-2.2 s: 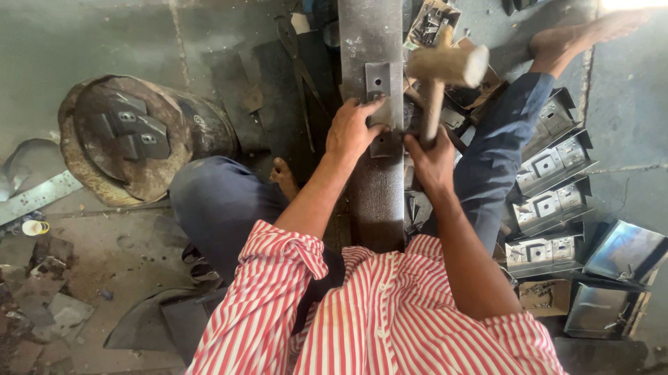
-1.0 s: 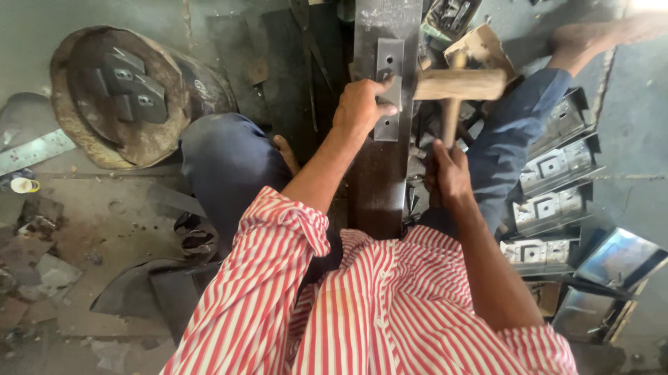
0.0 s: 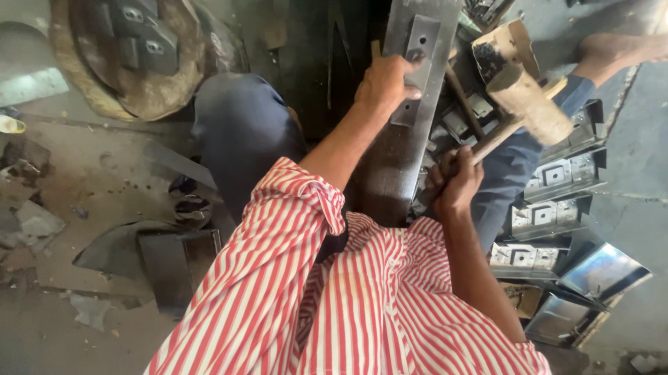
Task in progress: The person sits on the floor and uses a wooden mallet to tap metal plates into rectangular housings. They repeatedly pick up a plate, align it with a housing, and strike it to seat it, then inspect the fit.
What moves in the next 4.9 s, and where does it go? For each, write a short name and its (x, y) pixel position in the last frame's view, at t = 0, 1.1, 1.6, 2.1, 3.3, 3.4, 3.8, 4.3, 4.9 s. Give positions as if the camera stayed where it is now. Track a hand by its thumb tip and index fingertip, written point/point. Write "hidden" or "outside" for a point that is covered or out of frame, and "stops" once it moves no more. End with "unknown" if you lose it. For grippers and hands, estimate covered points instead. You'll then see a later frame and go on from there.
wooden mallet: (522, 112) (519, 87) (520, 89) (484, 103) (536, 121) (509, 121) (539, 101) (497, 92) (488, 78)
long dark metal plate with two holes: (415, 71) (415, 71) (414, 73) (413, 74) (424, 96) (423, 98) (421, 97) stops
small shiny metal piece: (417, 76) (417, 78) (416, 78) (415, 80) (433, 60) (433, 62) (430, 60) stops
left hand: (416, 100)/(419, 64) (415, 100)/(418, 64) (414, 98)/(414, 64) (416, 103)/(417, 69) (427, 54)/(433, 39) (429, 53)/(434, 39) (436, 56)/(432, 42) (434, 58)/(430, 47) (432, 56)/(428, 47)
right hand: (451, 151)/(449, 164) (445, 139)/(450, 144) (443, 145)/(449, 149) (438, 159)/(446, 162) (468, 171)/(477, 167) (464, 171)/(471, 174) (478, 166)/(480, 168) (463, 151)/(463, 157) (457, 131)/(457, 134)

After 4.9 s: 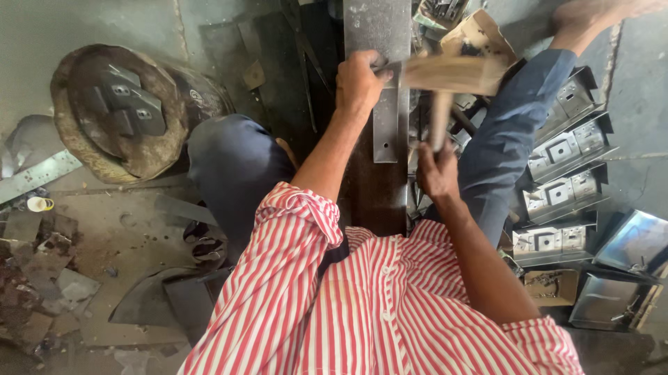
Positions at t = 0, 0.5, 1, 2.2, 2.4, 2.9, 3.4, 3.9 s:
wooden mallet: (449, 83) (483, 70) (438, 72) (462, 63) (471, 52) (443, 59) (441, 131) (451, 119)
long dark metal plate with two holes: (386, 115) (387, 115) (383, 113) (380, 110) (380, 108) (380, 111) (376, 91) (386, 71)
small shiny metal piece: (388, 76) (388, 77) (381, 75) (380, 71) (380, 69) (377, 73) (408, 90) (360, 52)
left hand: (392, 70)/(386, 63) (391, 72)/(385, 63) (387, 72)/(382, 65) (381, 70)/(375, 66) (382, 70)/(375, 66) (377, 72)/(371, 65) (408, 82)/(407, 68) (364, 52)/(354, 46)
right hand: (428, 139)/(430, 141) (440, 130)/(439, 142) (431, 126)/(433, 141) (432, 124)/(431, 146) (435, 118)/(437, 140) (428, 122)/(431, 142) (438, 181)/(439, 195) (443, 172)/(448, 191)

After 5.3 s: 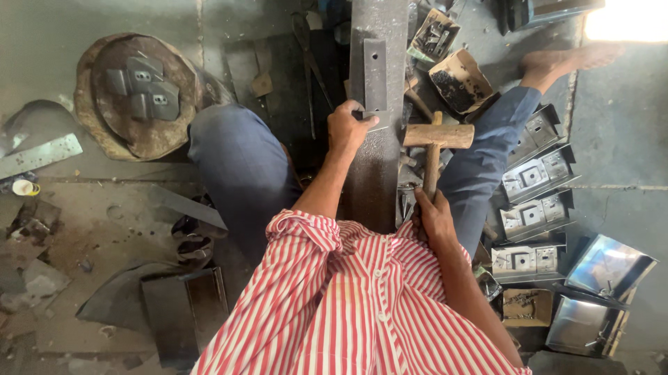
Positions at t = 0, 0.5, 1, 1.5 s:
wooden mallet: (436, 145) (463, 117) (452, 121) (457, 121)
right hand: (419, 190)/(420, 200) (429, 181)/(431, 182) (422, 175)/(427, 174) (436, 170)/(435, 181)

